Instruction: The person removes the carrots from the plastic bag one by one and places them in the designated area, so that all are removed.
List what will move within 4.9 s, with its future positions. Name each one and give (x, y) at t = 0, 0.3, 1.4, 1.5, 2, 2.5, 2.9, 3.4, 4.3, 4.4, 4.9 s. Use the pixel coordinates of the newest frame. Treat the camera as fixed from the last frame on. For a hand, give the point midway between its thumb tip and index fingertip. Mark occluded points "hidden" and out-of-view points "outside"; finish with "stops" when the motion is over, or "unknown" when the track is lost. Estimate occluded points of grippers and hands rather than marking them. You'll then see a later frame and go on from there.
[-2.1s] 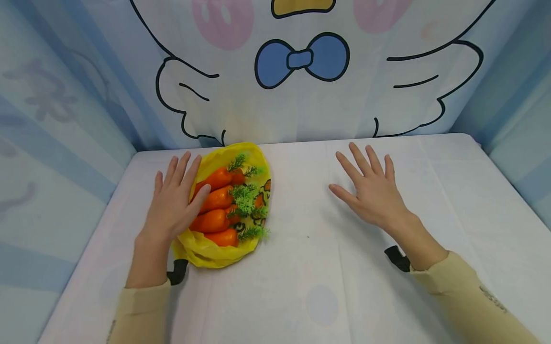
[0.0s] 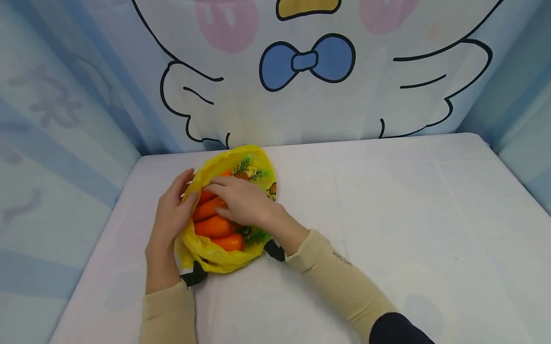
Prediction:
orange toy carrot: (211, 207) (210, 207) (214, 203) (216, 200) (226, 191) (239, 178) (248, 173) (265, 167) (303, 163) (304, 164) (305, 171)
right hand: (212, 200) (213, 204) (226, 199) (229, 197) (240, 188) (254, 177) (265, 173) (282, 168) (318, 166) (319, 166) (319, 172)

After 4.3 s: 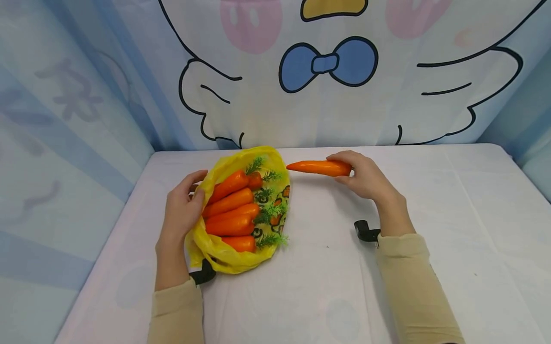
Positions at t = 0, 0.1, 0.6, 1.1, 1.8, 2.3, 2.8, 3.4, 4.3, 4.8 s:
right hand: (334, 170) (334, 171) (333, 176) (332, 177) (333, 176) (333, 174) (325, 168) (295, 170) (250, 191) (234, 209)

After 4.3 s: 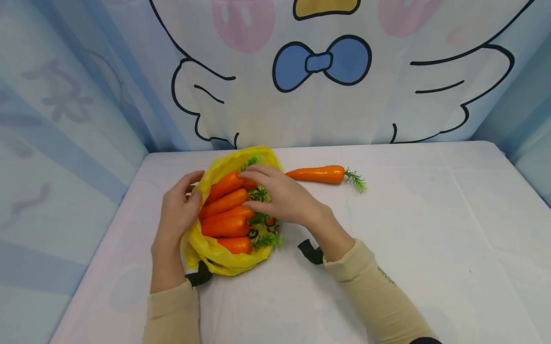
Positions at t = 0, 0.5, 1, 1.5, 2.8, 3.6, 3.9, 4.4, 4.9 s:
orange toy carrot: (226, 226) (226, 226) (223, 227) (223, 227) (229, 228) (238, 210) (247, 201) (267, 193) (293, 188)
right hand: (244, 192) (229, 209) (223, 222) (221, 230) (239, 229) (251, 208) (261, 200) (281, 194) (306, 190)

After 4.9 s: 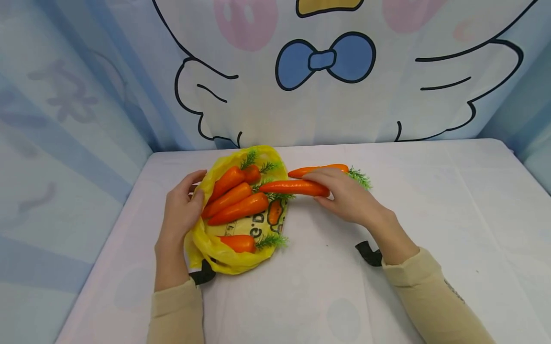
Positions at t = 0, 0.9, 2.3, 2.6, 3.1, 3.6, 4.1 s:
orange toy carrot: (296, 187) (329, 187) (323, 194) stops
right hand: (310, 189) (343, 189) (332, 194) (331, 195) (334, 194) (331, 192) (312, 190)

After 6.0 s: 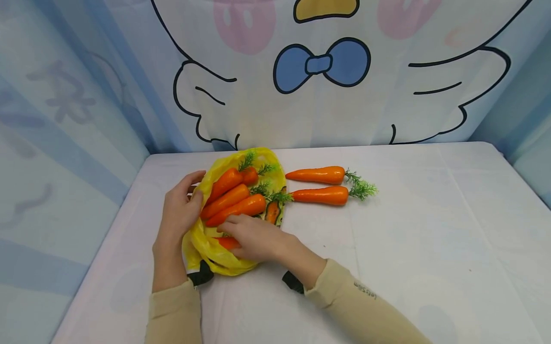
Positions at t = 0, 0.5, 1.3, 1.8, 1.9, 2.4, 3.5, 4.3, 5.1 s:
orange toy carrot: (229, 244) (227, 242) (234, 228) (258, 220) (265, 219) (288, 216) (315, 213) stops
right hand: (226, 240) (230, 242) (243, 228) (270, 220) (275, 220) (297, 217) (322, 214) (327, 215) (328, 213)

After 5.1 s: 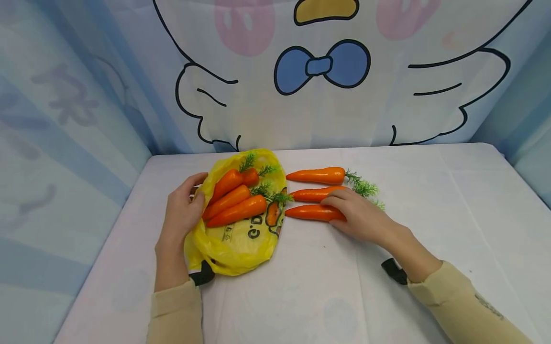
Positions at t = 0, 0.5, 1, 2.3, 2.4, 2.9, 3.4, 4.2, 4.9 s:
orange toy carrot: (238, 211) (238, 211) (238, 211) (235, 212) (235, 212) (235, 217) (235, 217) (256, 198) (288, 198)
right hand: (328, 213) (319, 203) (290, 196) (247, 208) (246, 209) (246, 212) (246, 212) (270, 198) (301, 201)

